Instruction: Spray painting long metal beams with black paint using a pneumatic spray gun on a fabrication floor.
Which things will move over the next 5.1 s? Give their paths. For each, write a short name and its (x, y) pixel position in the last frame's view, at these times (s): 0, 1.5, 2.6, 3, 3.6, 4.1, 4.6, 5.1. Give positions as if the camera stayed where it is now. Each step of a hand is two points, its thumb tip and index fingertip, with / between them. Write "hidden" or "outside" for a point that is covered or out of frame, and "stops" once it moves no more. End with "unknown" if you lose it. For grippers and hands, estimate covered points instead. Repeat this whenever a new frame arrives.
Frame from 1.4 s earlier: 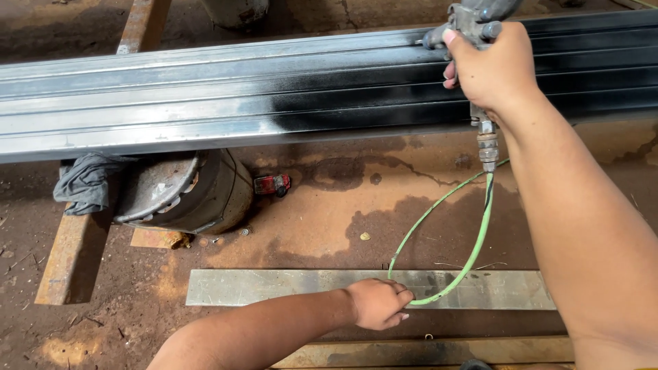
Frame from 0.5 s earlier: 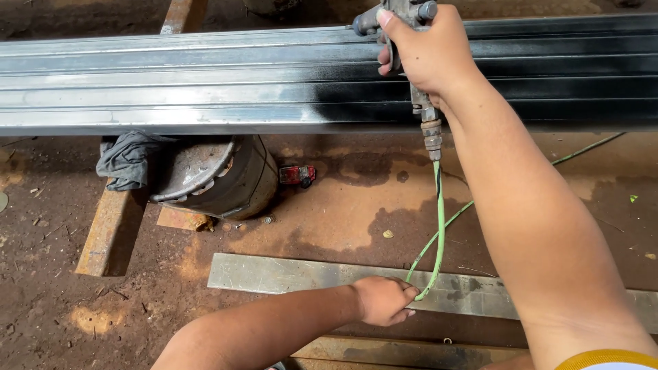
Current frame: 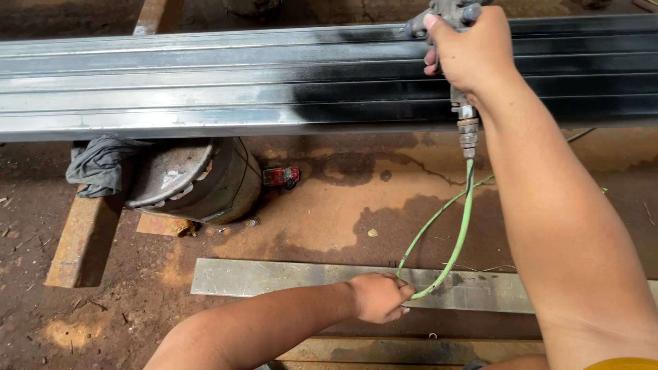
gray pneumatic spray gun with paint cup: (450, 16) (433, 19) (452, 26) (550, 32) (601, 37) (469, 35) (378, 40) (393, 46)
green air hose: (414, 296) (408, 295) (415, 300) (429, 306) (436, 311) (422, 311) (408, 308) (414, 311)
left hand: (404, 311)/(400, 299) (396, 311)/(395, 298) (401, 313)/(401, 301) (416, 317)/(420, 302) (423, 322)/(425, 307) (410, 324)/(409, 309) (395, 323)/(396, 309) (401, 325)/(400, 311)
right hand: (430, 17)/(431, 34) (413, 8)/outside (433, 25)/(439, 27) (527, 30)/(529, 42) (576, 37)/(576, 53) (448, 34)/(451, 46) (359, 38)/(367, 44) (376, 47)/(382, 48)

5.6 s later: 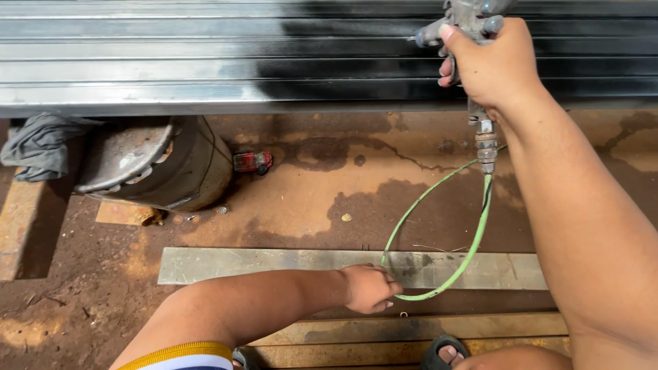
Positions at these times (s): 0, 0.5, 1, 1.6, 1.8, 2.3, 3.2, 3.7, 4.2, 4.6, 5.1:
gray pneumatic spray gun with paint cup: (468, 27) (583, 27) (512, 19) (415, 27) (404, 28) (537, 30) (490, 54) (383, 40) (376, 55) (478, 67) (656, 63)
green air hose: (402, 297) (413, 295) (408, 297) (397, 293) (401, 292) (406, 294) (402, 304) (395, 302) (398, 305) (409, 311) (420, 309)
left hand: (388, 305)/(393, 292) (397, 305)/(404, 292) (394, 306)/(399, 293) (384, 303)/(382, 292) (388, 302)/(385, 292) (391, 303)/(395, 291) (389, 309)/(394, 297) (381, 309)/(390, 296) (379, 311)/(390, 299) (390, 317)/(399, 306) (404, 318)/(412, 304)
right hand: (446, 28)/(445, 45) (564, 26)/(557, 48) (488, 16)/(491, 17) (398, 10)/(395, 24) (383, 7)/(380, 23) (510, 26)/(513, 41) (466, 55)/(466, 79) (355, 41)/(364, 71) (353, 62)/(363, 90) (451, 73)/(454, 97) (636, 66)/(613, 81)

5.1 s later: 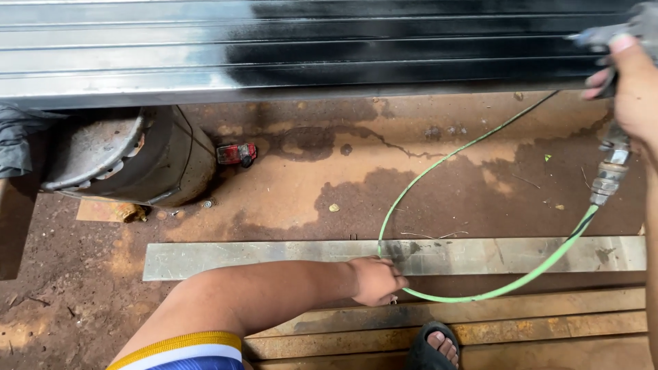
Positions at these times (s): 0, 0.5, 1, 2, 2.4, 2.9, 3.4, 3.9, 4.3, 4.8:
gray pneumatic spray gun with paint cup: (640, 36) (562, 66) (447, 50) (367, 63) (536, 78) (567, 42) (600, 5) outside outside outside
green air hose: (408, 291) (404, 298) (396, 295) (388, 298) (405, 302) (416, 287) (351, 246) (277, 232) (230, 255) (180, 318)
left hand: (393, 300)/(400, 287) (387, 302)/(392, 293) (381, 300)/(387, 290) (370, 304)/(382, 292) (388, 304)/(399, 296) (404, 293)/(408, 283) (349, 249)/(343, 243) (277, 230)/(274, 223) (232, 258)/(227, 252) (183, 316)/(178, 315)
right hand: (620, 40)/(597, 56) (537, 65)/(537, 82) (419, 55)/(423, 87) (344, 73)/(354, 102) (505, 80)/(508, 109) unknown

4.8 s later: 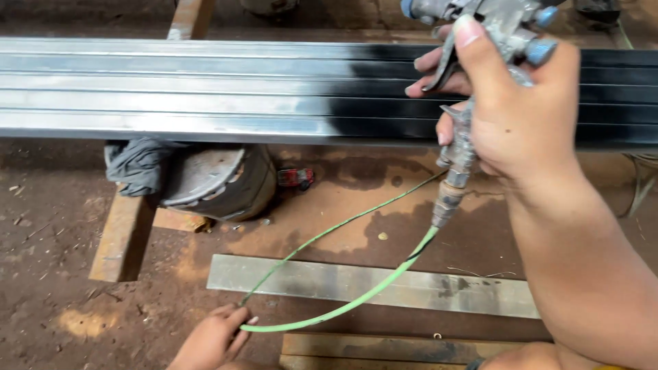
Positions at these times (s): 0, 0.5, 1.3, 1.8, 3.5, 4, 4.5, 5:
gray pneumatic spray gun with paint cup: (496, 26) outside outside (399, 30) (322, 127) (339, 145) (217, 129) (174, 134)
green air hose: (248, 328) (268, 293) (279, 273) (231, 318) hidden (231, 341) (225, 343) (223, 346)
left hand: (251, 327)/(246, 325) (269, 287)/(269, 291) (277, 277)/(268, 270) (225, 325)/(234, 310) unknown
right hand: (465, 21)/(450, 48) outside outside/(438, 34) (392, 47)/(378, 76) (304, 131)/(307, 139) (321, 141)/(322, 145) (206, 136)/(209, 167) (159, 140)/(167, 162)

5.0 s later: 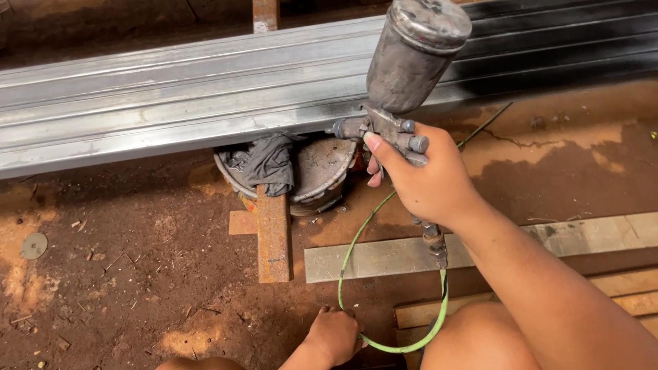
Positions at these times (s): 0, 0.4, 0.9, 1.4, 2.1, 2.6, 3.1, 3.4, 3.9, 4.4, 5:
gray pneumatic spray gun with paint cup: (387, 127) (463, 110) (542, 98) (509, 105) (400, 138) (497, 117) (496, 116) (474, 118) (452, 120) (500, 115) (474, 118)
green air hose: (366, 340) (372, 335) (375, 328) (375, 329) (370, 333) (381, 330) (379, 325) stops
left hand: (366, 342)/(357, 337) (373, 338)/(364, 334) (374, 337)/(365, 326) (374, 336)/(368, 331) (369, 340)/(360, 333) (379, 332)/(369, 328) (379, 329)/(367, 324) (379, 329)/(361, 326) (378, 328)/(363, 324) (380, 328)/(370, 322) (378, 329)/(360, 325)
right hand: (372, 136)/(376, 158) (444, 118)/(445, 145) (519, 103)/(512, 119) (487, 111)/(479, 138) (385, 149)/(390, 162) (477, 121)/(472, 133) (475, 119)/(471, 138) (451, 123)/(452, 154) (434, 129)/(435, 145) (481, 121)/(475, 136) (455, 125)/(451, 141)

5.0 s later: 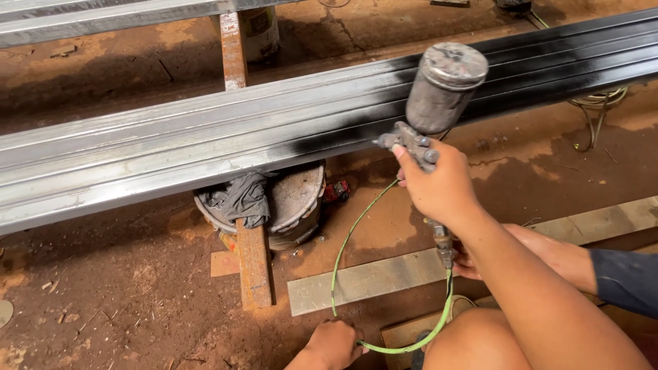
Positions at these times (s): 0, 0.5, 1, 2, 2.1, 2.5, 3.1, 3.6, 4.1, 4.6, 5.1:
gray pneumatic spray gun with paint cup: (412, 142) (346, 172) (468, 139) (338, 169) (332, 177) (387, 153) (504, 130) (429, 143) (346, 183) (430, 127) (373, 157)
green air hose: (367, 345) (361, 353) (377, 345) (370, 350) (368, 351) (374, 344) (387, 343) (384, 342) (377, 349) (389, 342) (372, 349)
left hand: (367, 349)/(349, 349) (359, 357)/(350, 355) (375, 348)/(367, 345) (368, 352)/(358, 351) (367, 354)/(357, 353) (374, 349)/(355, 351) (384, 347)/(373, 345) (381, 347)/(369, 345) (379, 355)/(357, 356) (389, 351)/(377, 345) (386, 273)/(398, 265)
right hand: (399, 149)/(398, 162) (335, 186)/(339, 193) (453, 146)/(449, 158) (327, 182)/(331, 192) (321, 187)/(324, 198) (371, 164)/(373, 169) (487, 139)/(482, 152) (416, 153)/(415, 167) (335, 195)/(332, 207) (416, 136)/(415, 151) (360, 166)/(354, 183)

